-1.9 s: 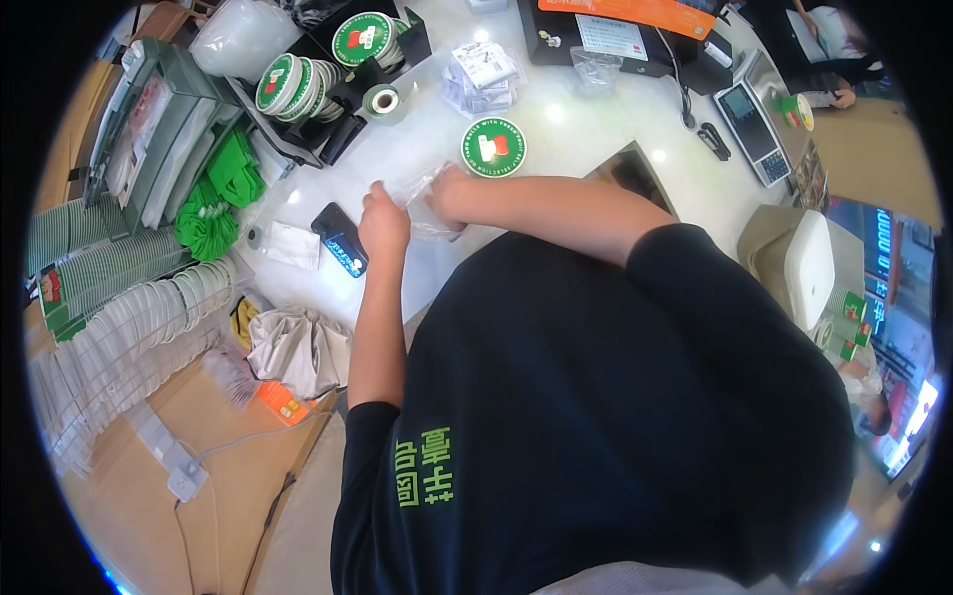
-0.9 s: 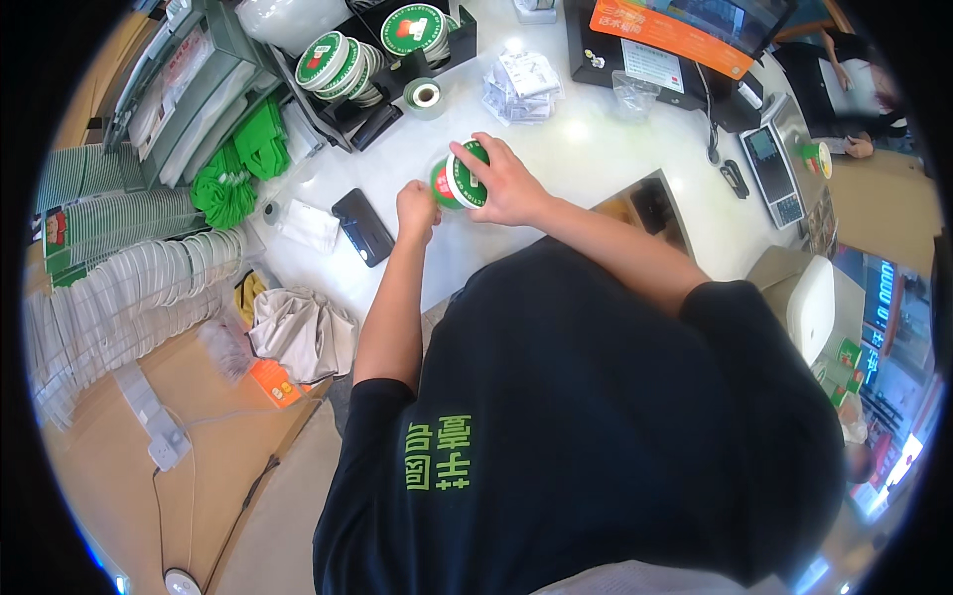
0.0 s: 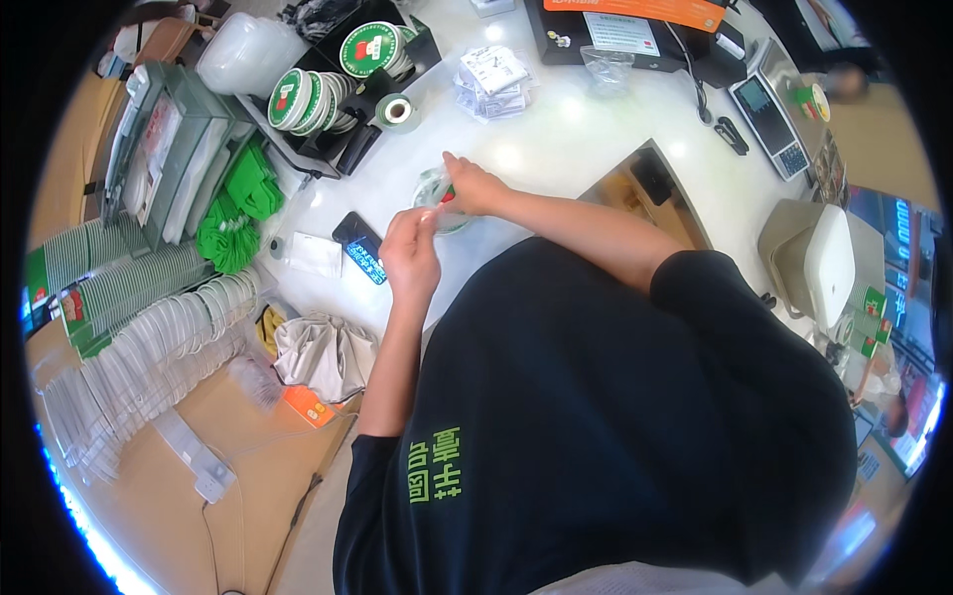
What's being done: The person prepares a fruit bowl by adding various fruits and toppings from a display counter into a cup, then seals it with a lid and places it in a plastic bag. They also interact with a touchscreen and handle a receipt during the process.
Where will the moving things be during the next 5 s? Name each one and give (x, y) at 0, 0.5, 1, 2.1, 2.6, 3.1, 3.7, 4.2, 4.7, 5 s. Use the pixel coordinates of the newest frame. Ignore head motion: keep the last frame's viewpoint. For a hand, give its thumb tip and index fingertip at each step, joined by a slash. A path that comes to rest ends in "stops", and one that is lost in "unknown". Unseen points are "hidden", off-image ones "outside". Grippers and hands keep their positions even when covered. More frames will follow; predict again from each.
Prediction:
clear plastic carrier bag: (439, 202) (443, 200) (437, 196) (461, 185) (431, 193) (433, 214) (448, 195) (448, 206) (428, 182) (443, 197)
small translucent packet: (606, 70) (606, 70) (606, 70) (606, 70) (606, 70) (597, 82) (436, 197) (425, 178) (428, 176) hidden
left hand: (423, 213)/(427, 213) (416, 224)/(421, 225) (366, 232)/(372, 243) (409, 228)/(398, 222) (405, 219)/(395, 204) (391, 238)/(374, 226) (405, 226)/(393, 215) (416, 242)/(396, 221) (397, 222)/(377, 199) (408, 241)/(379, 212)
right hand: (439, 210)/(451, 158) (452, 173)/(456, 161) (472, 155)/(475, 156) outside (435, 211)/(437, 203) (605, 60)/(608, 58) (458, 159)/(452, 151) (447, 157)/(441, 151) (466, 181)/(463, 176) (507, 160)/(488, 147)

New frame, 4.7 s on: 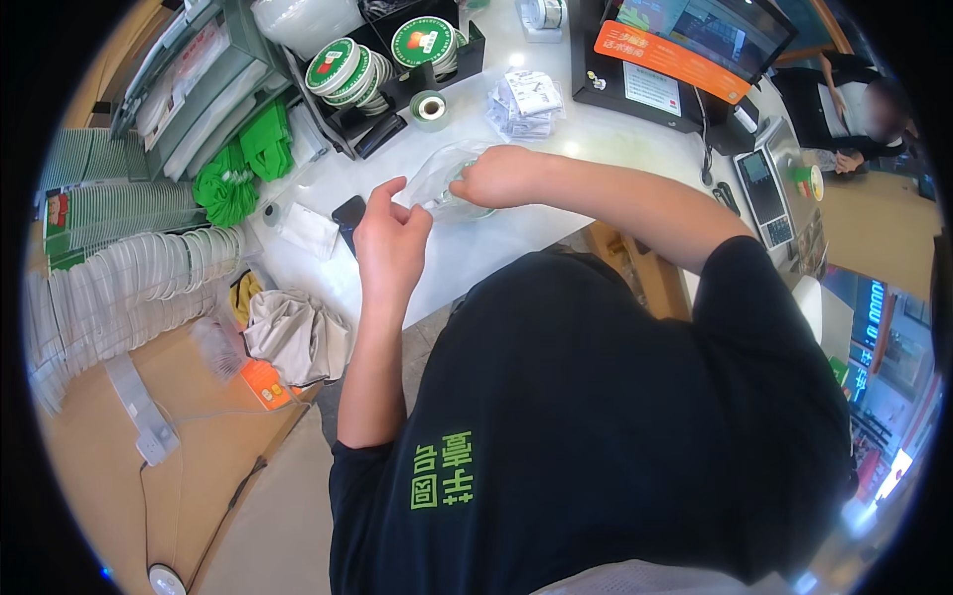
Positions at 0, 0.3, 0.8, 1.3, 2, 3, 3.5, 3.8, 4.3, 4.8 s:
green cup with printed lid: (468, 189) (468, 189) (468, 189) (806, 161) (786, 43) hidden hidden hidden hidden hidden
clear plastic carrier bag: (447, 184) (460, 200) (471, 152) (746, 79) outside outside stops
left hand: (414, 214)/(397, 188) (423, 234)/(402, 199) (502, 153)/(499, 144) (838, 57)/(835, 49) (811, 0)/outside unknown
right hand: (484, 191)/(480, 187) (535, 179)/(520, 164) (641, 163)/(648, 153) (884, 143)/(892, 132) (847, 49)/(847, 44) (703, 70)/(710, 65) (694, 67)/(701, 55) (694, 60)/(699, 53) (695, 89)/(700, 88) (810, 220)/(798, 213)

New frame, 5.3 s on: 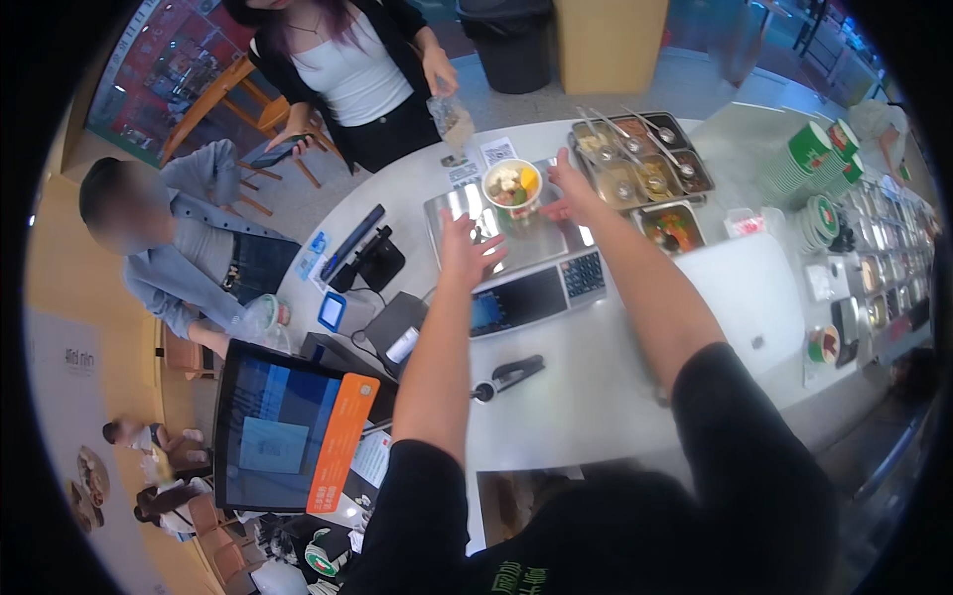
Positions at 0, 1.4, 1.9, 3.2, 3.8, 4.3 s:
open green cup of fruit: (512, 189) (599, 405) (590, 399) stops
white ice box lid: (737, 305) (737, 305) (763, 261) (739, 202) (733, 196) (728, 219)
metal ice scoop: hidden hidden (755, 339) (675, 325) (710, 316) (639, 408)
left hand: (446, 207)/(467, 217) (632, 428)/(617, 402) (753, 310)/(762, 274) (770, 199)/(749, 153) (756, 183)/(739, 138) (760, 180)/(748, 149)
right hand: (565, 149)/(555, 173) (729, 397)/(720, 389) (767, 334)/(756, 322) (706, 317)/(696, 314) (746, 320)/(735, 311) (671, 428)/(664, 419)

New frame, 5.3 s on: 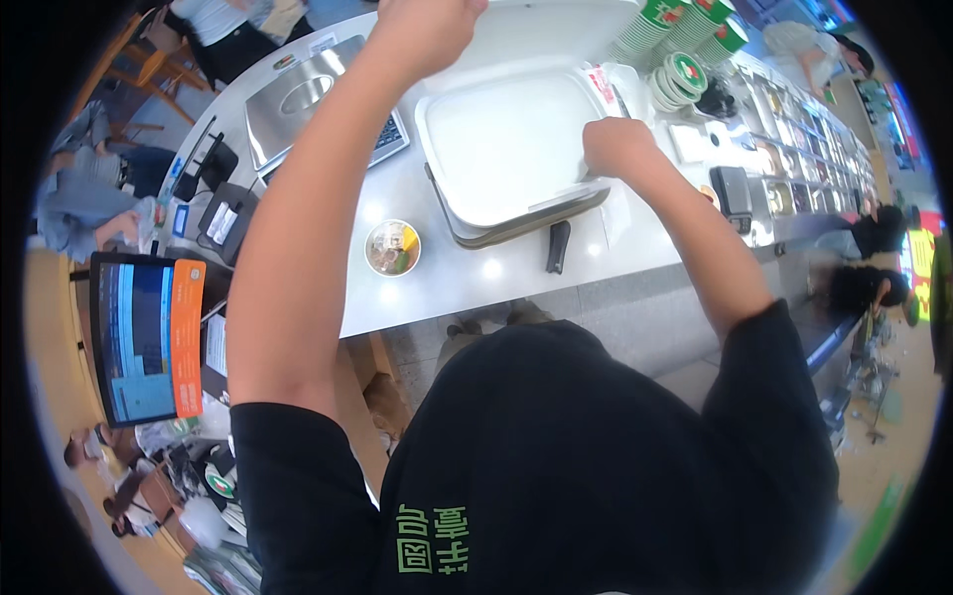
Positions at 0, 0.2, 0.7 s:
white ice box lid: (529, 30) (555, 24) (519, 137)
left hand: outside (489, 8)/outside (348, 286)/(352, 286)
right hand: (603, 155)/(603, 156) (586, 161)/(586, 161) (461, 274)/(466, 267)

